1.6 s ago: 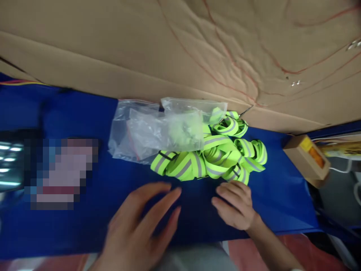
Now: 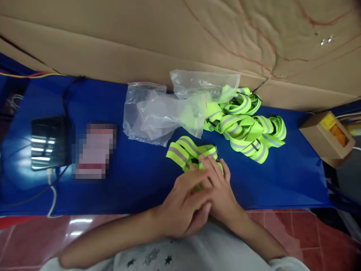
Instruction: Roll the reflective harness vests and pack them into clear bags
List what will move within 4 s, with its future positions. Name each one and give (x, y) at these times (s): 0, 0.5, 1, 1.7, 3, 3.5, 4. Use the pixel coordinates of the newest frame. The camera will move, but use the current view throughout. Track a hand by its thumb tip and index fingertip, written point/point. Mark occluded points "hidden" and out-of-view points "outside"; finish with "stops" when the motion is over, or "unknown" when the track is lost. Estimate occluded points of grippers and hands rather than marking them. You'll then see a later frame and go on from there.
neon green reflective harness vest: (193, 155) (202, 169) (198, 165) (205, 169) (208, 185) (211, 188) (227, 181)
left hand: (207, 200)/(209, 185) (204, 187)/(209, 166) (213, 184)/(220, 164) (215, 192)/(225, 177) (209, 173)/(219, 160) (138, 161)/(135, 148) (181, 181)/(178, 163)
right hand: (197, 186)/(193, 171) (226, 179)/(226, 172) (209, 196)/(209, 174) (242, 183)/(252, 174) (243, 175)/(243, 148) unknown

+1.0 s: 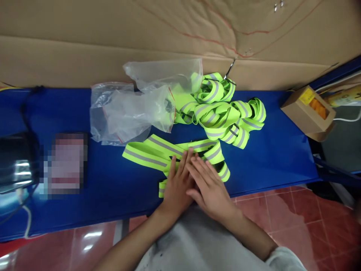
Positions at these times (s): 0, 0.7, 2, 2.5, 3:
neon green reflective harness vest: (178, 160) (186, 162) (186, 178) (191, 180) (201, 170)
left hand: (198, 176)/(201, 155) (197, 184)/(204, 167) (188, 166)/(195, 151) (95, 164)/(90, 151) (150, 178)/(147, 161)
right hand: (191, 189)/(188, 166) (227, 171)/(236, 160) (224, 162)/(217, 134) unknown

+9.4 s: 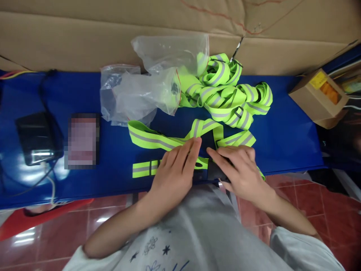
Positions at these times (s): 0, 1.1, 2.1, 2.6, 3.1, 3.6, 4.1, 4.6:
neon green reflective harness vest: (195, 149) hidden (187, 77) (190, 89) (189, 96) (202, 84) (202, 94) (190, 96)

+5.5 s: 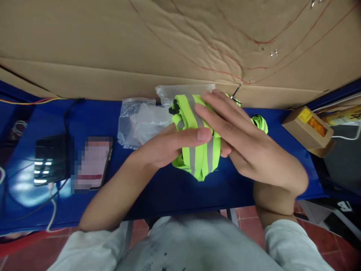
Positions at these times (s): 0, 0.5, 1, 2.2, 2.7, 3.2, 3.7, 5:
neon green reflective harness vest: (196, 135) (211, 129) (216, 113) (215, 126) (218, 122) (199, 125) (210, 126) (203, 106)
left hand: (214, 136)/(223, 145) (218, 136)/(231, 135) (218, 163)/(222, 152) (222, 150)/(216, 127) (230, 140)/(228, 128) (211, 114)/(217, 110) (217, 146)/(211, 108) (204, 104)/(215, 109)
right hand: (217, 147)/(192, 115) (213, 129)/(219, 111) (227, 108)/(233, 86) (205, 138)/(206, 109) (213, 119)/(223, 87) (214, 127)/(191, 107) (209, 131)/(205, 97) (211, 121)/(198, 100)

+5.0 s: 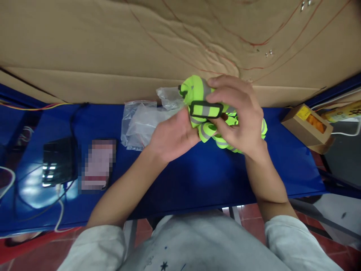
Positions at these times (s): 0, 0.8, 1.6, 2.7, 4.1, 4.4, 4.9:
neon green reflective harness vest: (202, 105) (207, 151) (207, 171) (204, 173) (198, 181) stops
clear plastic zip bag: (151, 120) (151, 120) (151, 120) (153, 185) (161, 193) (159, 185) (161, 183)
left hand: (203, 103)/(214, 109) (214, 175)/(219, 122) (160, 157)/(162, 152) (200, 183)/(196, 155) (196, 183)/(195, 168) (198, 183)/(194, 171) (198, 185)/(196, 173)
right hand: (210, 120)/(197, 100) (203, 173)/(188, 126) (202, 180)/(201, 161) (198, 181)/(202, 160) (202, 187)/(196, 177) (198, 189)/(194, 174) (195, 189)/(192, 176)

